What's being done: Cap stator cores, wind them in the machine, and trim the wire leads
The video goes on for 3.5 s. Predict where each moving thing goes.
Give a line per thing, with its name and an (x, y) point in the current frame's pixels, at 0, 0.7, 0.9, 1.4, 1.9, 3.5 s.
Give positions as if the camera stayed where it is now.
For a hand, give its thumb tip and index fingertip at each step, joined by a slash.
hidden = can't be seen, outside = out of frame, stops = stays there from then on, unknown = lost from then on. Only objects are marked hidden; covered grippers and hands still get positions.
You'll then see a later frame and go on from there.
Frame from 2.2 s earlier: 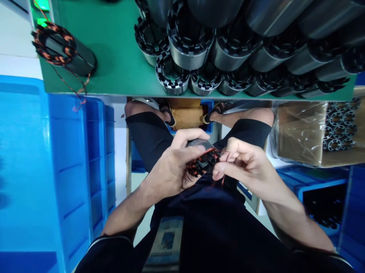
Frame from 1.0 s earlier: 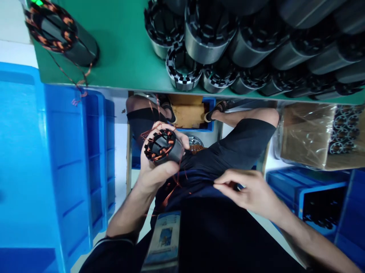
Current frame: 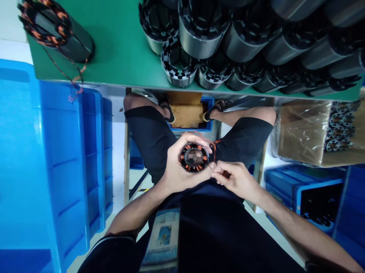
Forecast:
copper-wound stator: (194, 157) (211, 182) (207, 180) (205, 174) (206, 182) (217, 177)
left hand: (221, 171)/(209, 151) (231, 201)/(235, 174) (227, 196)/(227, 170) (240, 199)/(230, 163) (235, 203)/(228, 171) (223, 194)/(230, 189)
right hand: (208, 173)/(217, 180) (239, 179)/(244, 172) (239, 164)/(245, 164) (239, 183)/(233, 181) (244, 208)/(245, 194) (244, 189)/(243, 192)

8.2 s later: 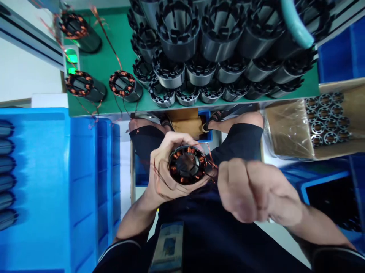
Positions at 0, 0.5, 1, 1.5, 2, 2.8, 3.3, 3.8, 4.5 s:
copper-wound stator: (179, 155) (171, 145) (191, 153) (191, 150) (191, 176) (188, 170) (180, 166) (189, 172) (191, 178)
right hand: (264, 210)/(251, 220) (230, 180)/(221, 175) (210, 175)/(216, 175) (211, 189)/(217, 188) (218, 158)/(214, 165) (230, 188)/(219, 188) (225, 165)/(221, 163) (213, 151)/(215, 151) (208, 166)/(212, 174)

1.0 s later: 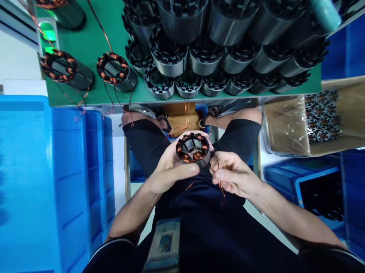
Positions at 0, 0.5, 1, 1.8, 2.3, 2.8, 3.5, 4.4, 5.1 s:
copper-wound stator: (193, 149) (192, 146) (193, 174) (191, 168) (180, 163) (189, 169) (192, 176) (208, 179) (219, 177)
left hand: (205, 169)/(208, 136) (196, 155)/(201, 138) (211, 192)/(211, 146) (220, 178)/(205, 150) (201, 168)/(190, 148) (198, 169)/(198, 158) (216, 181)/(204, 161) (235, 191)/(225, 162) (219, 186)/(228, 188)
right hand: (213, 172)/(217, 171) (215, 188)/(221, 186) (221, 154)/(214, 161) (234, 186)/(223, 186) (227, 162)/(224, 159) (214, 146)/(215, 147) (212, 163)/(215, 171) (225, 188)/(242, 198) (227, 192)/(230, 200)

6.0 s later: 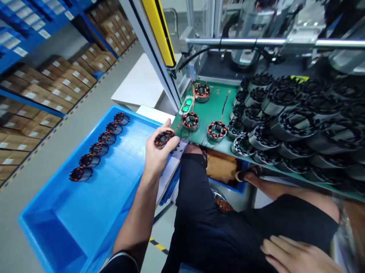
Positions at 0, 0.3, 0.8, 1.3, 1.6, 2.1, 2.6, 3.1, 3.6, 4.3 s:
copper-wound stator: (164, 140) (186, 136) (186, 125) (184, 125) (185, 122) stops
copper-wound stator: (201, 93) (201, 93) (201, 93) (202, 92) (194, 99) (226, 206) (258, 230) (264, 225) (267, 224) (268, 216)
copper-wound stator: (190, 123) (200, 123) (204, 123) stops
left hand: (181, 138)/(174, 135) (201, 136)/(194, 134) (193, 124)/(178, 113) (181, 127)/(180, 127) (186, 142)/(155, 119) (248, 232)/(236, 189) (287, 260)/(274, 212) (277, 229)/(266, 214) (282, 255)/(273, 209) (274, 223)/(268, 209)

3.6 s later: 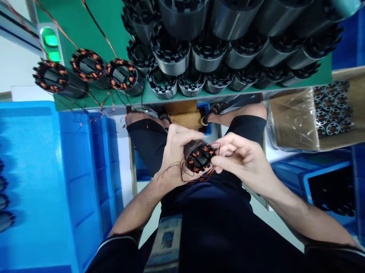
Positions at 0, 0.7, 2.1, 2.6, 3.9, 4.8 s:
copper-wound stator: (198, 156) (198, 149) (195, 170) (190, 170) (196, 188) (222, 176)
left hand: (220, 170)/(201, 139) (200, 152)/(205, 141) (226, 187)/(205, 148) (225, 186)/(200, 153) (215, 185)/(206, 169) (235, 170)/(233, 186)
right hand: (208, 163)/(213, 151) (225, 187)/(228, 180) unknown

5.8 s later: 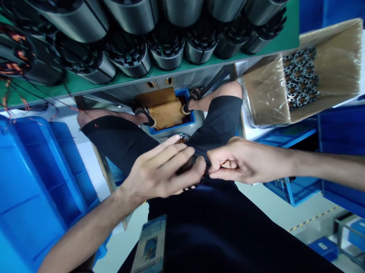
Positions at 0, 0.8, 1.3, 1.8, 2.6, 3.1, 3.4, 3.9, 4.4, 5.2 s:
copper-wound stator: (193, 167) (153, 164) (143, 166) (140, 151) (158, 152) (142, 146) (131, 145) (139, 150) (147, 141) (152, 129)
light-blue-handled wire cutters: hidden hidden hidden (228, 111) (202, 127) (184, 107) (191, 161) (187, 160) (178, 142) (162, 125)
left hand: (200, 168)/(206, 165) (138, 162)/(157, 151) (133, 164)/(145, 145) (157, 154)/(135, 144) (176, 153)/(156, 140) (138, 153)/(135, 153) (132, 153)/(126, 154) (146, 162)/(135, 164) (149, 146)/(143, 150) (153, 126)/(150, 127)

